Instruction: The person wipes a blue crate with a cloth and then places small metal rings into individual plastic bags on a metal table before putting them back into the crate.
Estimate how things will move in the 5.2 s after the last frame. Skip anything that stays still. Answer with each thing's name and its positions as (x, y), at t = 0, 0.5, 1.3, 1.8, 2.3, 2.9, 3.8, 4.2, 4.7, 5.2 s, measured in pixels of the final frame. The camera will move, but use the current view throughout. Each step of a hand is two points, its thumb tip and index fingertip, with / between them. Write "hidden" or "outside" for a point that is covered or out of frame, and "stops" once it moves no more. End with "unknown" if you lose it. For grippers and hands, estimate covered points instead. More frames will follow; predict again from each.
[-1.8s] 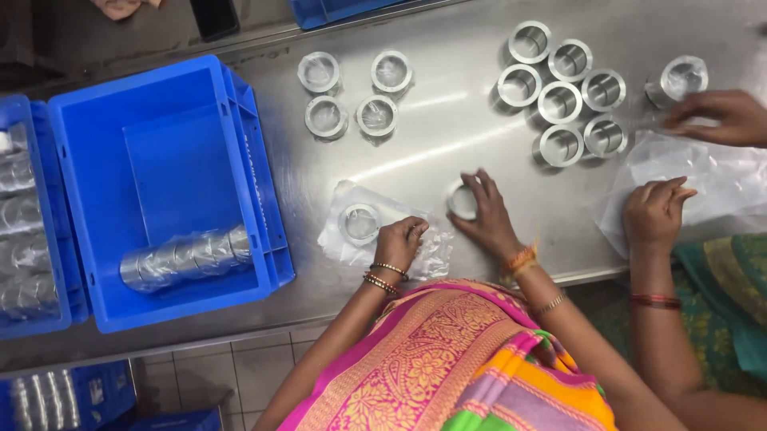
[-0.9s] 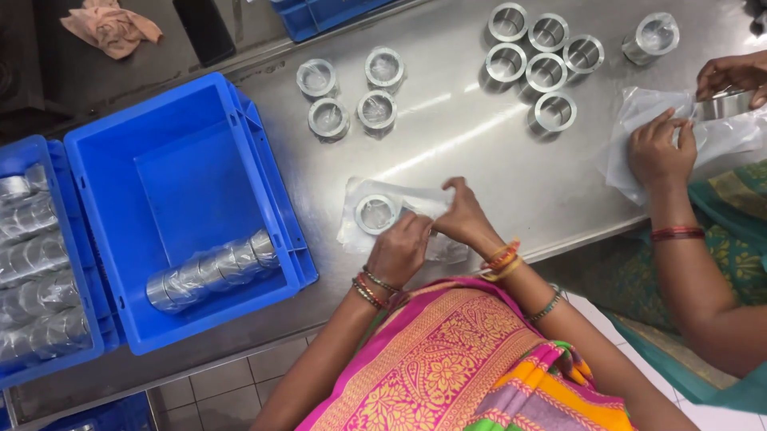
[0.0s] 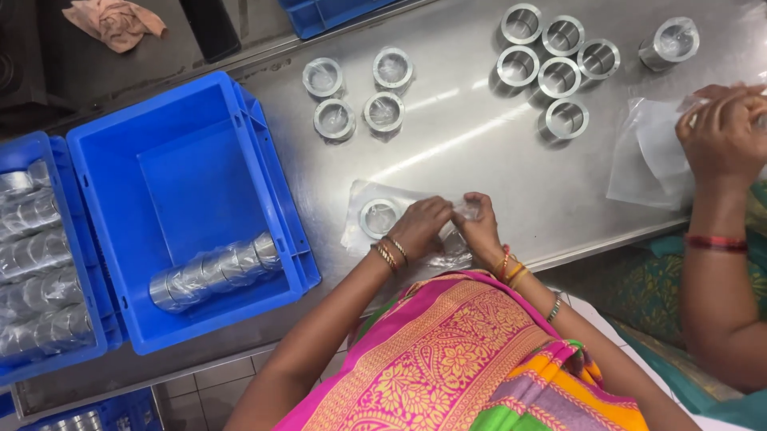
metal ring: (453, 227) (476, 167) (416, 118) stops
metal ring: (566, 120) (566, 120) (540, 162) (440, 215) (441, 210) (501, 222) (470, 203) (423, 213) (445, 226) (464, 222)
left hand: (441, 251)/(453, 214) (469, 190)/(454, 165) (449, 220)/(439, 213) (417, 214)/(417, 211) (417, 224)/(418, 214) (434, 207)/(432, 210) (447, 204)/(444, 208) (450, 223)/(448, 218) (420, 207)/(418, 208) (467, 245)/(467, 205)
right hand: (452, 210)/(460, 196) (483, 171)/(490, 158) (523, 169)/(556, 132) (444, 223)/(438, 203) (435, 219)/(438, 198) (509, 225)/(494, 200) (483, 202)/(471, 176) (451, 224)/(460, 193) (485, 227)/(470, 197) (472, 202)/(482, 187)

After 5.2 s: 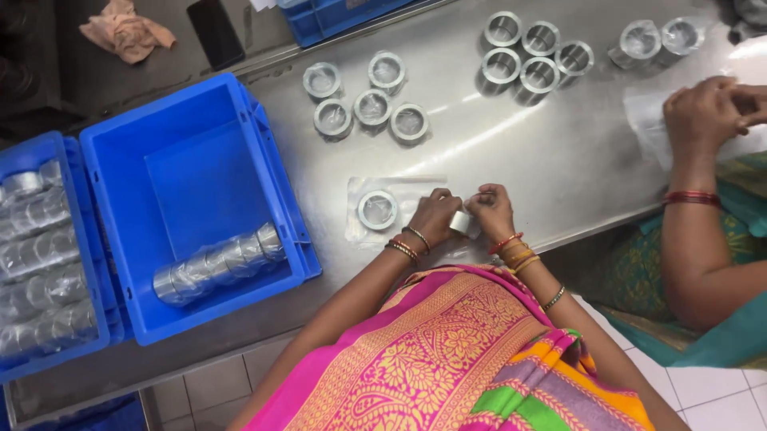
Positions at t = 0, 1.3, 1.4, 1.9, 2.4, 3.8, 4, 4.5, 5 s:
metal ring: (461, 223) (454, 138) stops
metal ring: (538, 77) (553, 81) (543, 122) (497, 225) (474, 216) (480, 165) stops
metal ring: (573, 59) (573, 59) (573, 59) (573, 59) (573, 59) (580, 67) (576, 109) (455, 212) (449, 205)
left hand: (464, 243)/(463, 205) (488, 224)/(485, 223) (485, 222)/(482, 219) (472, 216)/(470, 215) (468, 195)/(466, 194) (448, 214)/(440, 199) (454, 204)/(446, 204) (434, 208)/(435, 206) (440, 202)/(437, 199)
right hand: (469, 203)/(478, 190) (526, 105)/(552, 71) (517, 139)/(537, 106) (496, 228)/(489, 211) (491, 217)/(513, 173) (558, 88)/(588, 46) (551, 121)/(586, 91) (465, 213)/(454, 196) (447, 202)/(460, 187)

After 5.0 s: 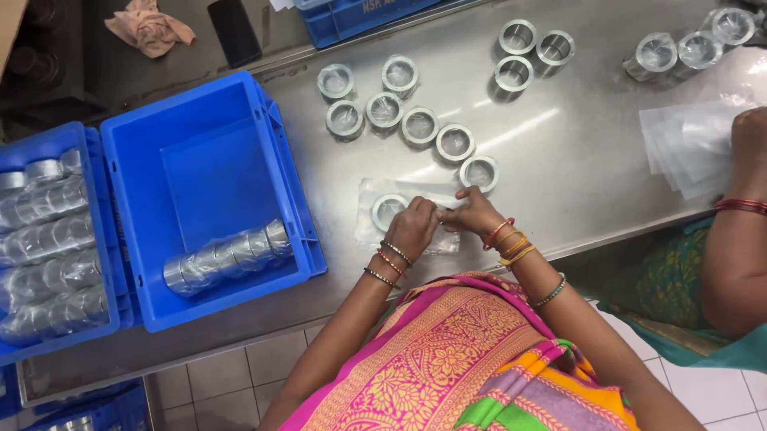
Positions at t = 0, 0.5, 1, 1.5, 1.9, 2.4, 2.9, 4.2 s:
metal ring: (478, 174) (478, 174) (478, 174) (478, 174) (478, 174) (468, 89) (451, 86) (451, 86)
metal ring: (441, 215) (435, 218) (427, 220) (449, 230) (486, 218) (458, 130) (447, 123) (447, 123)
metal ring: (513, 75) (513, 75) (513, 75) (513, 75) (513, 75) (513, 75) (518, 88) (436, 203)
left hand: (431, 213)/(428, 209) (412, 203)/(410, 197) (406, 192)/(403, 188) (457, 253)/(448, 225) (461, 248)/(452, 221) (449, 233)/(450, 228) (453, 220)/(452, 219) (414, 186)/(413, 186)
right hand: (440, 212)/(455, 196) (419, 204)/(430, 185) (457, 227)/(455, 189) (451, 235)/(459, 212) (485, 208)/(498, 174) (457, 123)/(466, 87) (498, 97)/(531, 65) (465, 210)/(455, 189)

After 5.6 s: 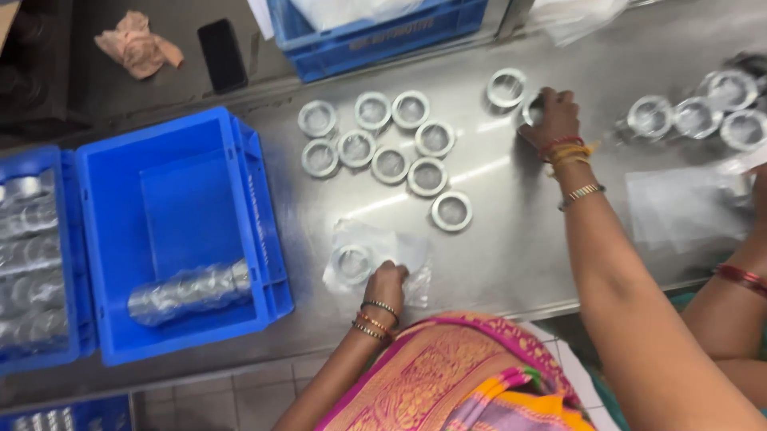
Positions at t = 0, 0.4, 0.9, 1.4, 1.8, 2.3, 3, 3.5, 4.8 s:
metal ring: (538, 110) (477, 261) (422, 293) (409, 274) (404, 275) (397, 278) (464, 258) stops
metal ring: (506, 89) (506, 89) (506, 89) (506, 89) (506, 89) (506, 89) (506, 89) (494, 82) (405, 269)
left hand: (399, 280)/(404, 275) (408, 271)/(405, 268) (403, 271)/(407, 266) (394, 272)/(391, 270) (379, 276)/(377, 271) (392, 251)/(391, 237) (421, 290)/(421, 257) (407, 280)/(395, 276) (390, 267)/(387, 262)
right hand: (520, 136)/(541, 96) (463, 267)/(489, 234) (425, 302)/(431, 257) (406, 273)/(415, 254) (409, 262)/(419, 239) (414, 292)/(420, 250) (476, 251)/(479, 233) (482, 111)/(489, 59) (403, 268)/(415, 255)

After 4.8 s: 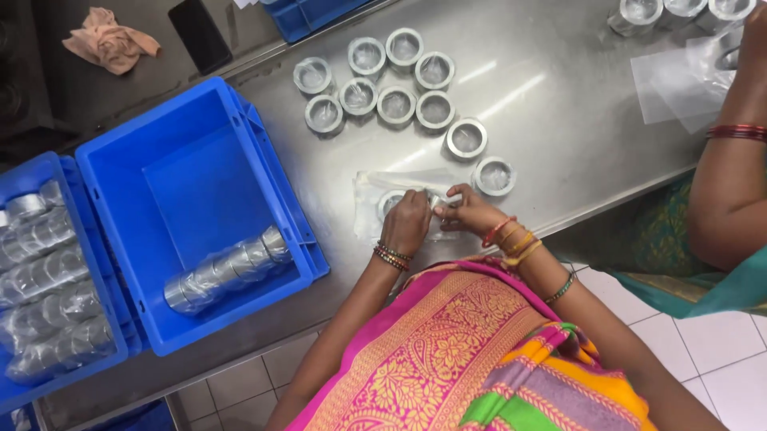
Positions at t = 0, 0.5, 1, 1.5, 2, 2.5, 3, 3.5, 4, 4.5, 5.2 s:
metal ring: (434, 110) (434, 110) (434, 110) (434, 110) (434, 110) (434, 110) (440, 144) (394, 169) (334, 202) (186, 266) (169, 276)
metal ring: (466, 138) (466, 138) (466, 138) (466, 138) (466, 138) (467, 153) (439, 140) (401, 165) (352, 198) (197, 258) (183, 268)
metal ring: (494, 177) (494, 177) (494, 177) (494, 177) (494, 177) (492, 191) (490, 204) (477, 178) (361, 190) (183, 251) (182, 268)
metal ring: (441, 206) (445, 213) (440, 216) (433, 221) (446, 220) (492, 187) (490, 198) (495, 164) (371, 182) (192, 241) (200, 260)
left hand: (427, 206)/(423, 202) (435, 209)/(431, 205) (432, 225)/(432, 216) (412, 194)/(410, 188) (450, 238)/(447, 208) (472, 171)/(477, 127) (453, 162)/(450, 123) (443, 180)/(440, 146) (342, 199)/(339, 182) (181, 240)/(189, 241) (173, 230)/(180, 239)
right hand: (438, 207)/(445, 194) (441, 215)/(450, 199) (439, 219)/(446, 193) (465, 225)/(459, 188) (456, 203)/(470, 185) (493, 176)/(493, 166) (488, 220)/(475, 193) (478, 192)/(484, 158) (361, 209)/(364, 164) (185, 254)/(191, 228) (222, 232)/(201, 212)

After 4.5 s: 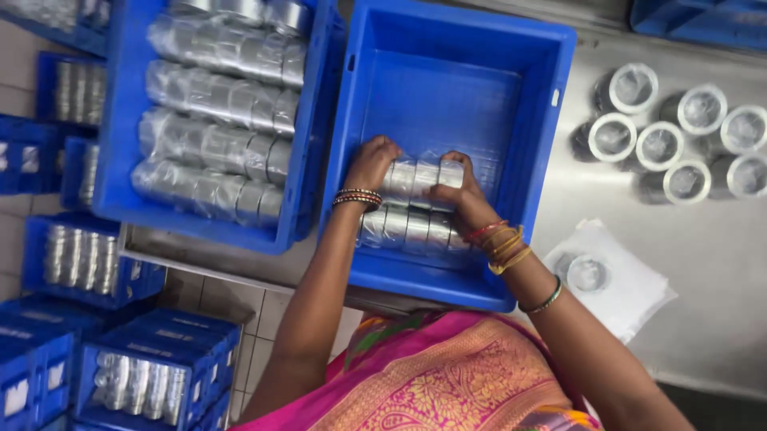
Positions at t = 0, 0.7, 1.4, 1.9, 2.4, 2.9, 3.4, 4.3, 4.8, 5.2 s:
metal ring: (684, 182) (684, 182) (617, 205) (653, 124) (681, 225) (479, 200) (465, 215) stops
metal ring: (383, 177) (370, 183) (356, 188) stops
metal ring: (403, 180) (390, 186) (377, 192) stops
metal ring: (425, 182) (404, 197) stops
metal ring: (449, 183) (425, 202) stops
metal ring in plastic bag: (611, 138) (611, 138) (592, 133) (561, 181) (598, 210) (430, 194) (427, 198) (421, 207) stops
metal ring in plastic bag: (659, 146) (659, 146) (659, 146) (651, 131) (648, 221) (456, 198) (450, 203) (442, 212) stops
metal ring in plastic bag: hidden (726, 220) (726, 220) (726, 220) (726, 220) (726, 220) (726, 220) (755, 249) (749, 238) (672, 281)
metal ring in plastic bag: hidden hidden (748, 205) (748, 205) (748, 205) (748, 205) (748, 205) (748, 205) (742, 239) (689, 291)
metal ring in plastic bag: hidden hidden hidden (732, 247) (732, 247) (732, 247) (732, 247) outside outside (762, 316)
metal ring in plastic bag: hidden hidden outside outside outside outside outside outside outside (742, 307)
left hand: (399, 148)/(400, 153) (425, 147)/(407, 151) (629, 163)/(645, 117) (595, 207)/(579, 161) (625, 182)/(598, 177) (455, 162)/(464, 158) (482, 185)/(485, 181) (760, 270)/outside (752, 268)/outside (707, 304)/(675, 263)
right hand: (432, 190)/(443, 159) (490, 200)/(489, 166) (597, 221)/(634, 182) (615, 139)/(678, 100) (654, 231)/(659, 198) (470, 212)/(480, 171) (576, 264)/(573, 233) outside (748, 313)/outside (749, 325)/(756, 293)

